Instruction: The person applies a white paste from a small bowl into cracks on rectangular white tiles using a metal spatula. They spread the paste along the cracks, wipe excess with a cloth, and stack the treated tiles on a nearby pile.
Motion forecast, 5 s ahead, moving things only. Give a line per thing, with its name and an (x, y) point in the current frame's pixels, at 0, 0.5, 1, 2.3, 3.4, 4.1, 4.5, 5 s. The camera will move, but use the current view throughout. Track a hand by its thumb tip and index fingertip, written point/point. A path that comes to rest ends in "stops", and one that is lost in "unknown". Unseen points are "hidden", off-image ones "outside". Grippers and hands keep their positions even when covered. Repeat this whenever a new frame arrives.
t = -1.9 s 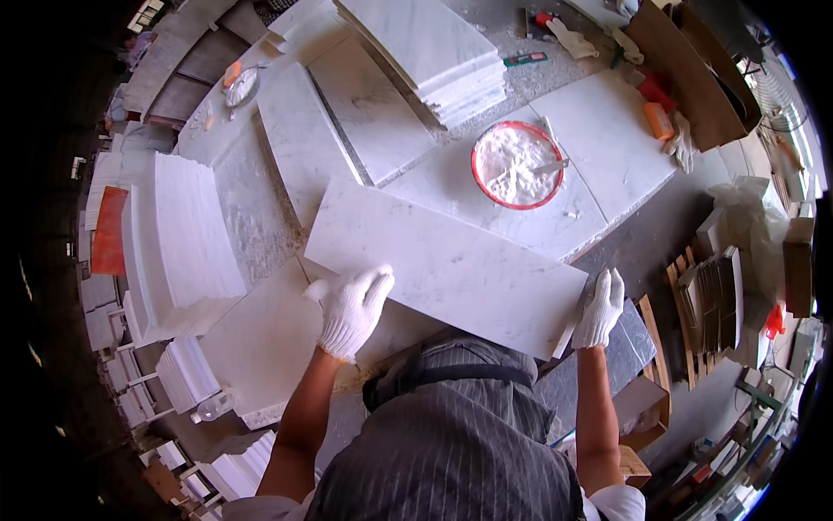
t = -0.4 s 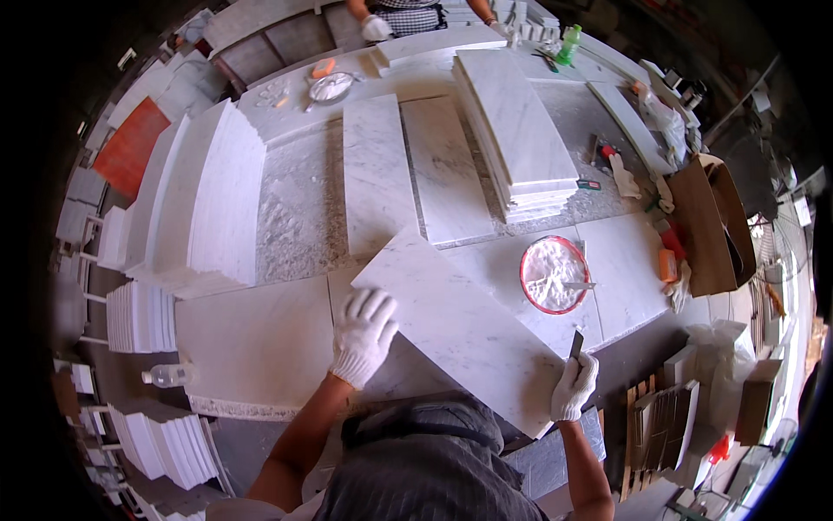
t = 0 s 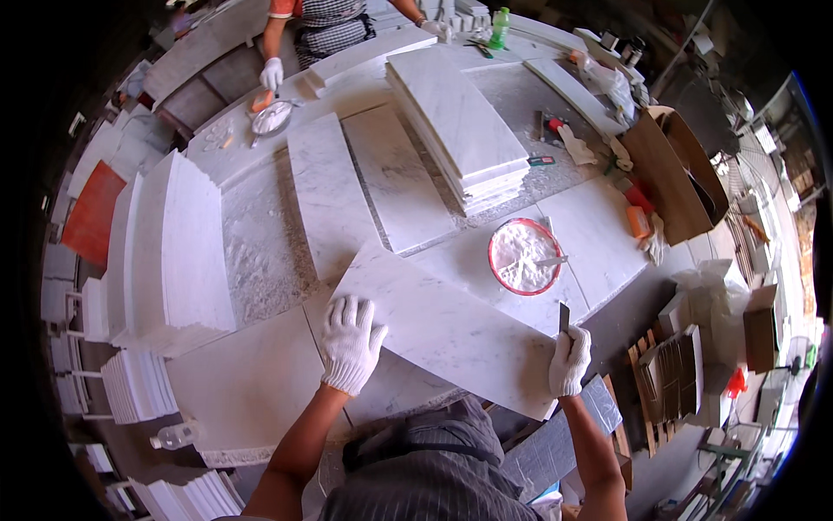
white marble tile: (449, 331) (450, 331) (489, 334) (491, 330) (427, 334) (441, 340) (451, 331) (439, 327)
metal spatula: (564, 319) (557, 328) (533, 353) (526, 364) (561, 338) (556, 331) (559, 325) (558, 318)
red bowl of white paste: (525, 257) (525, 257) (525, 257) (538, 268) stops
left hand: (384, 330)/(369, 303) (416, 369)/(411, 345) (489, 258)/(486, 242) (496, 279)/(485, 259) (427, 316)/(430, 298) (433, 321)/(435, 298) (433, 319)/(431, 296) (430, 306)/(426, 291)
right hand: (565, 336)/(568, 331) (561, 340)/(563, 335) (547, 354)/(556, 341) (542, 359)/(550, 347) (550, 347)/(557, 342) (564, 332)/(568, 328) (560, 329)/(564, 325) (571, 329)/(570, 323)

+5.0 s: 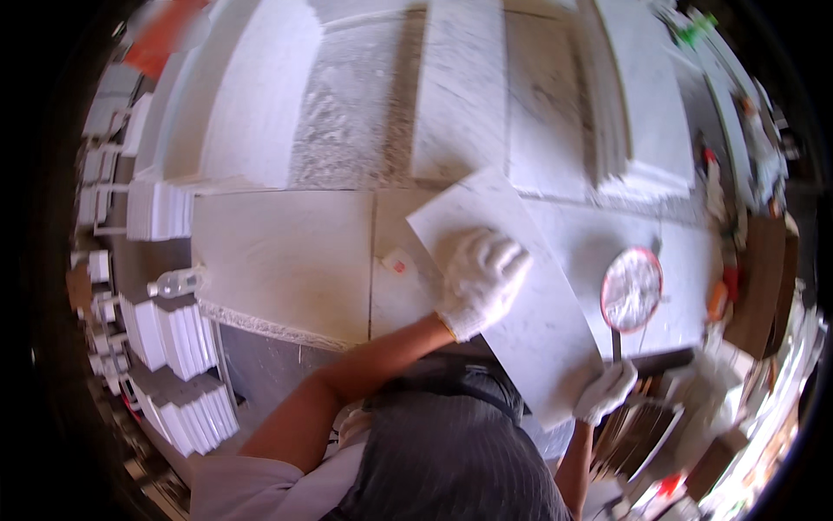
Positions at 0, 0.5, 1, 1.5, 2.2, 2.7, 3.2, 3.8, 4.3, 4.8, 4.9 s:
white marble tile: (514, 293) (537, 324) (533, 323) (533, 327) (540, 334) (541, 331) (533, 332) (528, 332) (530, 330) (540, 331) (544, 333)
metal spatula: (616, 346) (640, 359) (579, 420) (644, 374) (641, 324) stops
loose white work glove: (720, 326) (720, 326) (720, 326) (720, 326) (720, 326) (724, 321) (719, 321) (699, 349) (718, 304) (716, 278) (716, 278)
small scraper blade: hidden hidden hidden hidden hidden hidden hidden (726, 337) (726, 337) (714, 328) (711, 325)
left hand: (523, 274)/(529, 257) (517, 265)/(523, 252) (513, 265)/(519, 250) (528, 298)/(539, 274) (559, 315)/(565, 296) (560, 313)/(563, 297) (553, 312)/(557, 294) (553, 309)/(558, 292) (555, 309)/(559, 292) (557, 317)/(561, 300) (562, 316)/(568, 300)
right hand: (621, 367)/(622, 360) (630, 379)/(629, 371) (573, 425)/(571, 419) (633, 396)/(640, 389) (641, 332)/(649, 320) (707, 322)/(726, 319) (700, 325)/(710, 326) (704, 358)/(702, 353) (708, 328)/(715, 320) (709, 326)/(712, 325) (706, 325)/(708, 322)

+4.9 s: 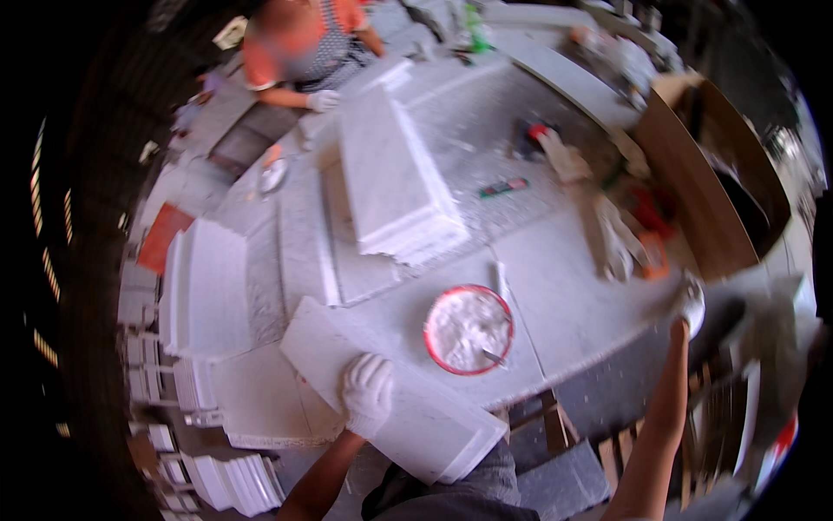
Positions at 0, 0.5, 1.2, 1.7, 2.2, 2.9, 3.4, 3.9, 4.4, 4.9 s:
white marble tile: (380, 393) (368, 390) (343, 383) (343, 383) (347, 377) (341, 373) (342, 373) (344, 372) (348, 376) (362, 382)
small scraper blade: (690, 280) (665, 287) (407, 406) (340, 425) (330, 387) (321, 338) (300, 290) (280, 299) (313, 343) (323, 337)
left hand: (391, 377)/(388, 362) (398, 377)/(395, 362) (405, 406)/(387, 372) (345, 413)/(349, 408) (338, 367)/(329, 349) (333, 354)/(332, 346) (308, 296)/(306, 291) (282, 310)/(280, 305) (319, 358)/(314, 352) (322, 342)/(322, 344)
right hand: (686, 284)/(691, 279) (666, 295)/(665, 297) (421, 404)/(428, 405) (352, 434)/(360, 423) (387, 411)/(385, 401) (380, 413)/(372, 407) (384, 415)/(375, 405) (385, 411)/(378, 403) (411, 428)/(405, 421) (444, 446)/(439, 439)

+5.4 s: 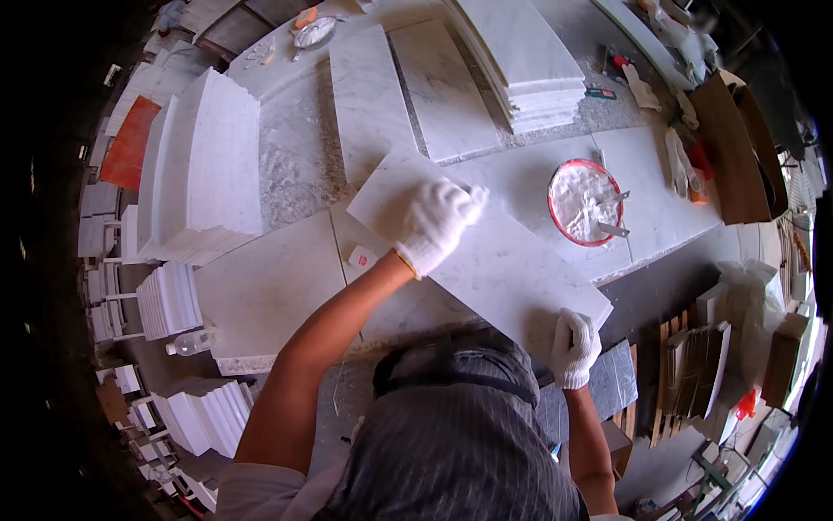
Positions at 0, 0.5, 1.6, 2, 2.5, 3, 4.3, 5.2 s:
white marble tile: (479, 254) (481, 251) (482, 260) (481, 256) (480, 256) (468, 252) (481, 233) (199, 185)
small scraper blade: (480, 195) (461, 187) (320, 241) (321, 241) (326, 246) stops
left hand: (475, 198)/(473, 204) (462, 194)/(456, 207) (324, 246)/(320, 242) (327, 246)/(313, 237) (420, 287)/(415, 277) (481, 316)/(476, 320) (489, 287)/(499, 280) (165, 204)/(177, 197)
right hand: (567, 321)/(566, 314) (565, 322)/(563, 315) (543, 373)/(544, 362) (556, 364)/(558, 354) (547, 341)/(552, 317) (563, 285)/(574, 260) (543, 279)/(550, 274) (469, 246)/(474, 227)

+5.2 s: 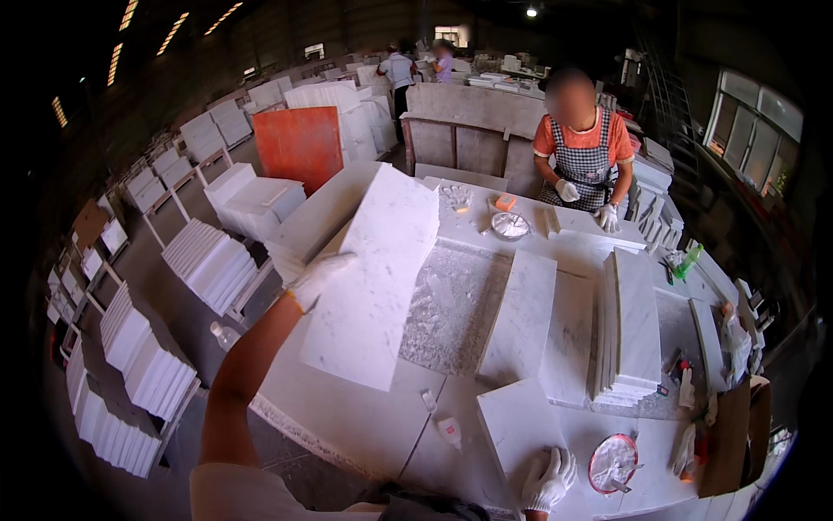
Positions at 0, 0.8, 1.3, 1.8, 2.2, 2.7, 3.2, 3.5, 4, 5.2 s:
white marble tile: (375, 274) (369, 236) (366, 239) (378, 227) stops
white marble tile: (527, 443) (527, 443) (527, 443) (527, 443) (527, 443) (535, 461) (534, 471) (526, 472) (517, 468) (519, 471)
left hand: (348, 262)/(356, 266) (351, 218)/(355, 218) (354, 218)/(354, 224) (377, 217)/(375, 203) (382, 267)/(393, 246) (507, 453)/(523, 431) (514, 412)/(521, 384) (551, 460)/(558, 426) outside (544, 483)/(564, 456)
right hand: (539, 462)/(551, 452) (538, 445)/(547, 436) (540, 446)/(548, 437) (539, 454)/(548, 445) (546, 458)/(551, 449) (545, 462)/(550, 452) outside outside outside outside

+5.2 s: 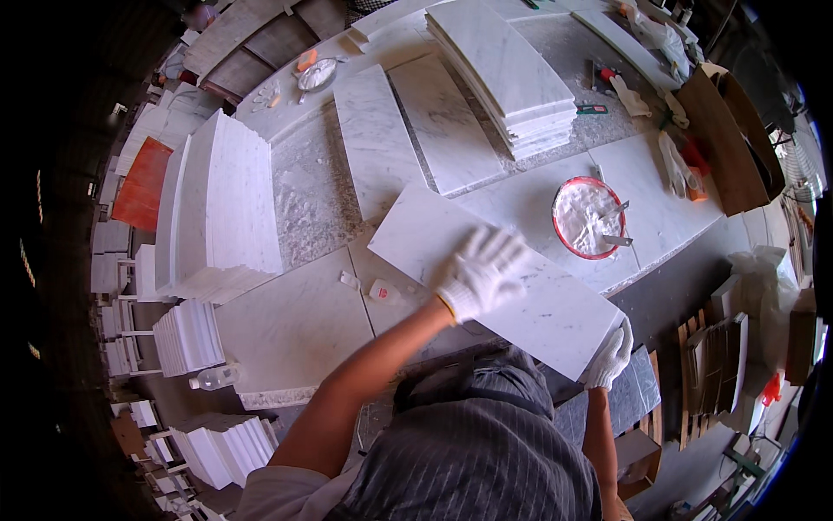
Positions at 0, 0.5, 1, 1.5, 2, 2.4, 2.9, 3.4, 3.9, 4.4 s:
left hand: (519, 287)/(521, 243) (418, 211)/(398, 182) (456, 229)/(439, 192) (573, 373)/(592, 337) (487, 288)/(486, 247) (353, 281)/(346, 283) (378, 300)/(378, 299) (438, 266)/(428, 241) (439, 208)/(428, 184) (401, 249)/(397, 238)

